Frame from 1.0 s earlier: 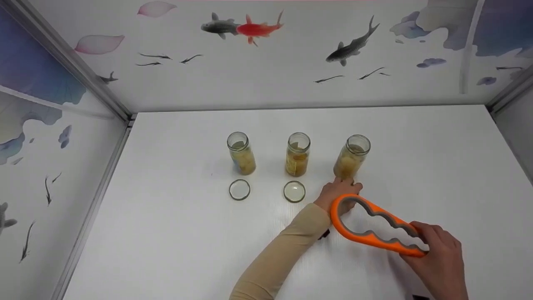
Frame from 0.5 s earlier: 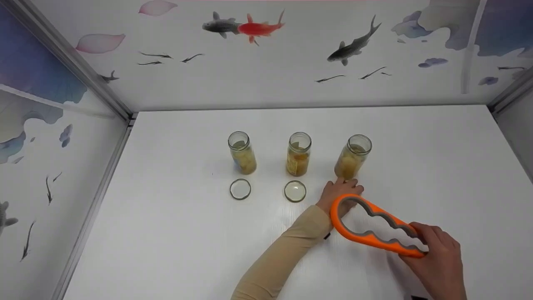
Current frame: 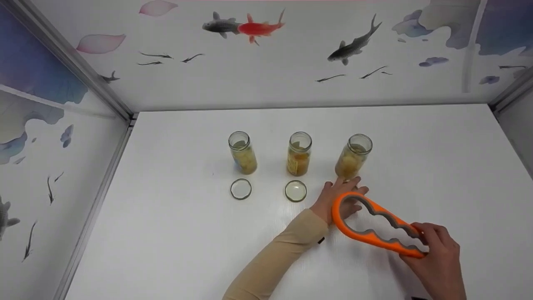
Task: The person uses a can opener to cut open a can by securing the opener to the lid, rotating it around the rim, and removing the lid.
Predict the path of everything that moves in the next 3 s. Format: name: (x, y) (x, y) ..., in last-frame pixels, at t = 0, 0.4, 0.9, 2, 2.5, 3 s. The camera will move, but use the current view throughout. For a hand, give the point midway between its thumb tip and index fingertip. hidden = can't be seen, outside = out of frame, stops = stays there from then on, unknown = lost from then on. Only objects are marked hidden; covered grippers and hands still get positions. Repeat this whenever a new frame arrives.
orange and gray jar opener: (380, 224) (379, 226) (359, 236) (311, 243) (303, 243) hidden
left hand: (367, 199) (351, 196) (317, 183) (298, 198) (295, 202) unknown
right hand: (406, 238) (406, 241) (389, 245) (345, 243) (336, 242) unknown

